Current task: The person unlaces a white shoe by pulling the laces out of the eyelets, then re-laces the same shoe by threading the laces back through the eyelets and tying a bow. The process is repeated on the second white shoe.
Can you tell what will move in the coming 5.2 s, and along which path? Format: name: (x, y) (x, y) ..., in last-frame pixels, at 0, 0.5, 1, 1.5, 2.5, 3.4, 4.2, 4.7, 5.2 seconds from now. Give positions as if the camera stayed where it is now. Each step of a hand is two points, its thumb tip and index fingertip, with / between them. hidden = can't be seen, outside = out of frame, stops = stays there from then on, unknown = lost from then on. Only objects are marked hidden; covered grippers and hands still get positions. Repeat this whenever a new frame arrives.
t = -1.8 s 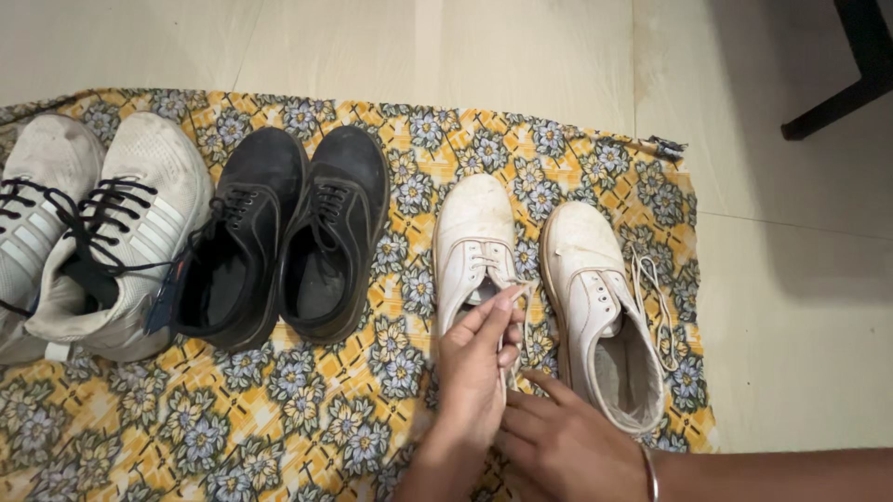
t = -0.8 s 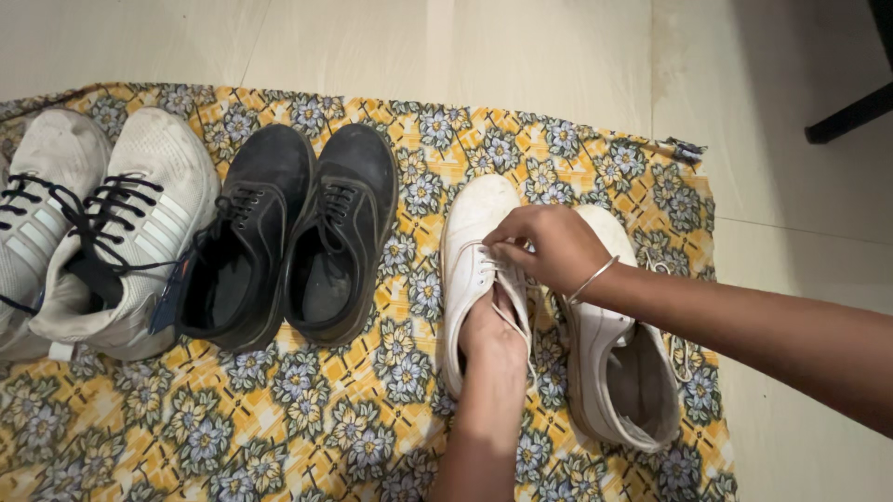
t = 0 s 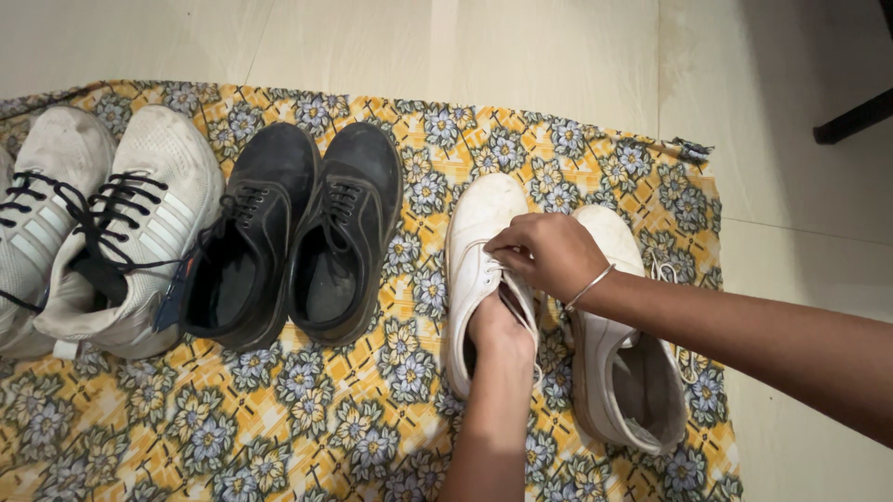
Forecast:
white shoelace: (500, 272) (500, 270) (501, 269) (501, 265) (505, 259) (506, 236) (510, 247) stops
left hand: (484, 259)/(496, 244) (489, 266)/(493, 255) (487, 264)/(494, 252) (484, 263)/(494, 249) (489, 325)/(496, 330) (474, 202)/(475, 203) (488, 247)/(477, 243) (494, 233)/(480, 234) (475, 241)/(471, 230)
right hand: (498, 256)/(491, 250) (498, 255)/(492, 248) (499, 253)/(492, 246) (504, 247)/(499, 239) (501, 216)/(504, 217) (572, 100)/(574, 115) (576, 176)/(567, 173) (545, 234)/(543, 225) (543, 237)/(533, 225)

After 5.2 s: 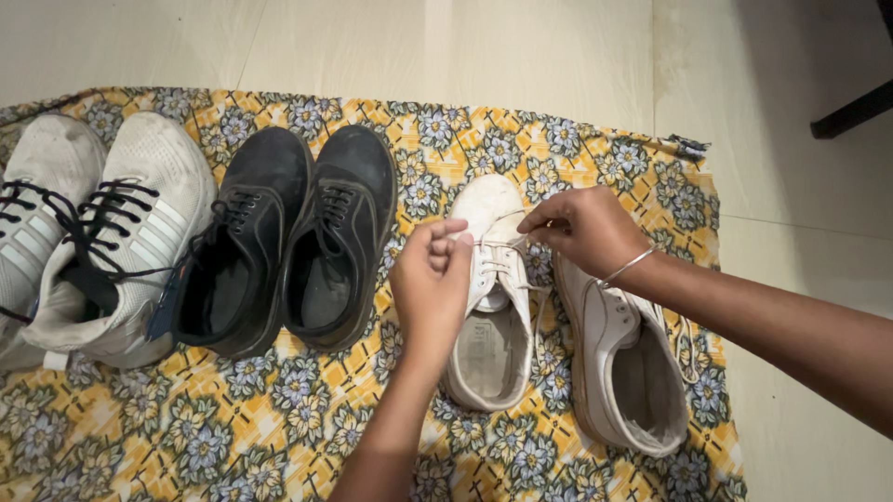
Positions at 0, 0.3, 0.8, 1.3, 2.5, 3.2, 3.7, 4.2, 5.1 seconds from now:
white shoelace: (502, 251) (503, 253) (501, 253) (500, 255) (502, 260) (488, 278) (490, 292) (474, 316) (479, 299)
left hand: (467, 240)/(463, 230) (471, 309)/(500, 310) (490, 305)/(497, 283) (491, 296)/(498, 277) (499, 281)/(492, 270) (479, 342)/(489, 344) (367, 400)/(372, 387) (487, 337)/(466, 350) (458, 355)/(445, 358)
right hand: (535, 236)/(525, 225) (529, 241)/(519, 227) (529, 242)/(517, 235) (529, 245)/(517, 241) (514, 258)/(507, 247) (503, 327)/(480, 310) (485, 375)/(471, 360) (466, 449)/(435, 432) (497, 379)/(489, 373)

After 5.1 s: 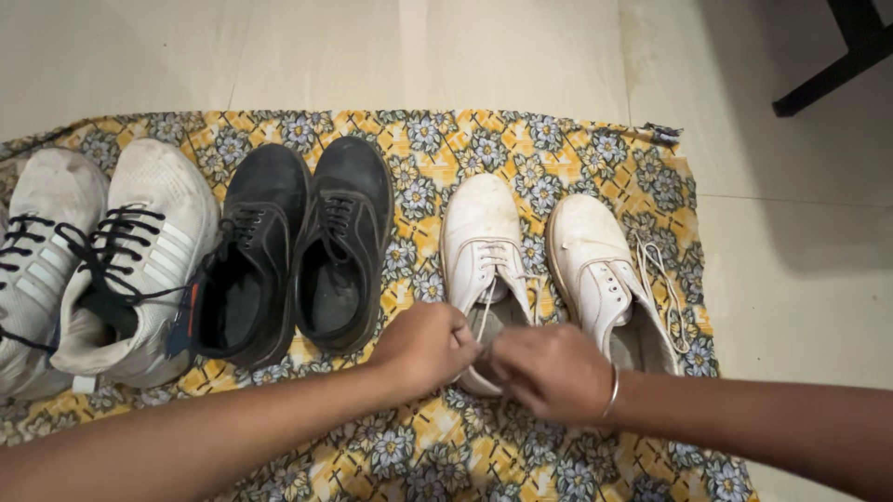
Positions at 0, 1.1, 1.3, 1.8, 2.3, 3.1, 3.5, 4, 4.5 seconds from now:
white shoelace: (488, 294) (504, 313) (507, 326) (510, 338) (495, 312) (497, 299) (492, 295) stops
left hand: (474, 349)/(461, 353) (474, 283)/(476, 272) (497, 397)/(488, 368) (494, 395)/(492, 391) (486, 374)/(514, 391) (463, 302)/(461, 282) (479, 297)/(474, 269) (475, 297)/(475, 274) (471, 291)/(473, 271)
right hand: (512, 369)/(506, 364) (517, 356)/(513, 344) (519, 367)/(516, 356) (516, 401)/(523, 385) (518, 325)/(509, 339) (500, 298)/(503, 306) (496, 292)/(497, 305) (492, 291)/(492, 302) (490, 291)/(490, 301)

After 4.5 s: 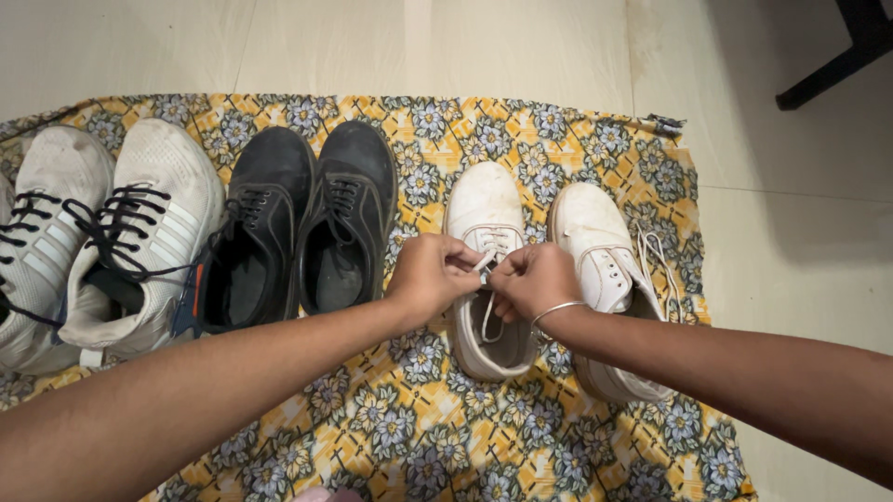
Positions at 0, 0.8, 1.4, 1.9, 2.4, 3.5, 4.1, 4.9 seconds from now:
white shoelace: (491, 280) (487, 276) (481, 267) (486, 250) (472, 279) (488, 247) stops
left hand: (474, 277)/(476, 258) (474, 271)/(475, 256) (471, 245)/(466, 244) (457, 211)/(459, 189) (475, 263)/(480, 251) (470, 268)/(453, 271) (459, 259)/(454, 268) (476, 281)/(457, 271)
right hand: (493, 277)/(493, 287) (487, 260)/(490, 271) (483, 262)/(498, 257) (476, 224)/(481, 228) (448, 377)/(441, 379) (524, 264)/(515, 233) (527, 258)/(529, 252) (523, 274)/(545, 286)

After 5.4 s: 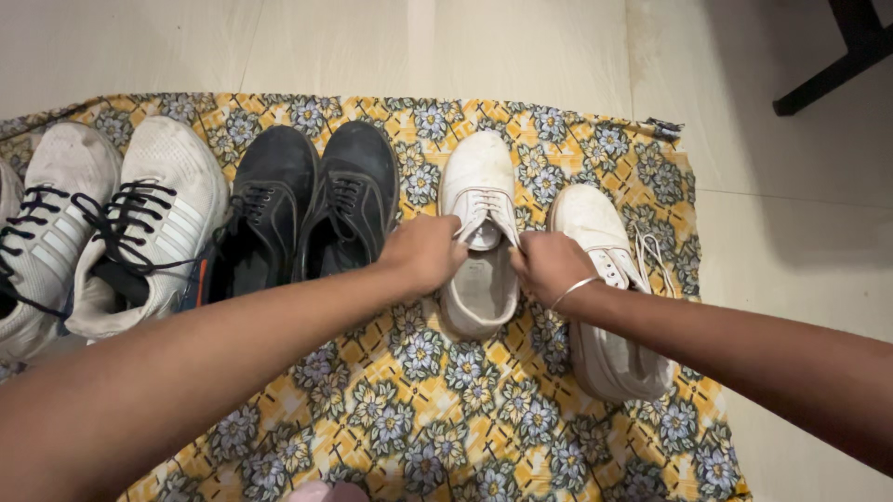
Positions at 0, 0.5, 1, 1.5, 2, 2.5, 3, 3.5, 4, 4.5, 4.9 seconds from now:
white shoelace: (483, 213) (492, 270) (488, 279) (493, 303) (503, 292) (500, 301) (493, 305) (491, 315) (494, 326) (484, 269) (484, 269)
left hand: (464, 247)/(452, 239) (485, 275)/(500, 291) (475, 296)/(503, 298) (501, 345)/(509, 320) (460, 321)/(465, 322) (496, 304)/(518, 315) (498, 321)/(509, 321) (495, 344)/(506, 342) (497, 369)/(505, 365) (444, 311)/(413, 328) (453, 245)/(489, 228)
right hand: (511, 244)/(528, 256) (517, 315)/(506, 335) (515, 388)/(505, 399) (513, 276)/(481, 293) (512, 291)/(497, 307) (496, 355)/(493, 379) (491, 396)/(488, 423) (519, 447)/(508, 457) (525, 333)/(508, 352) (543, 299)/(538, 297) (529, 251)/(507, 233)

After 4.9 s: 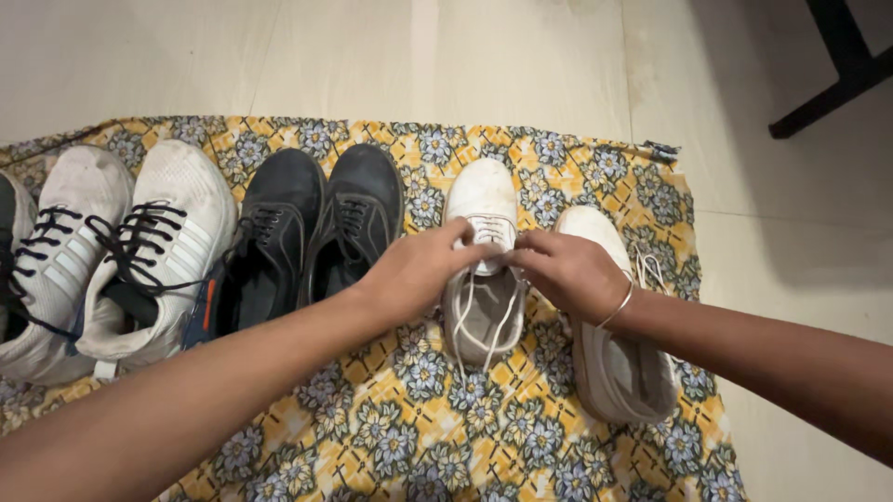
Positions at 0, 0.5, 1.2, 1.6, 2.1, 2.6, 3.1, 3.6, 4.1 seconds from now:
white shoelace: (484, 286) (490, 266) (507, 212) (493, 219) (502, 222) (509, 221) (511, 221) (512, 224) (510, 215)
left hand: (457, 269)/(492, 254) (459, 271)/(465, 261) (516, 187)/(509, 185) (575, 154)/(568, 164) (513, 216)/(504, 201) (508, 225)/(509, 211) (514, 229)/(501, 220) (510, 217)/(512, 203) (509, 195)/(514, 186)
right hand: (531, 275)/(509, 258) (524, 237)/(524, 235) (510, 220)/(503, 213) (508, 219)/(497, 224) (522, 215)/(510, 220) (521, 209)/(517, 210) (522, 208)/(517, 205) (526, 206)/(525, 208) (525, 215)/(525, 207)

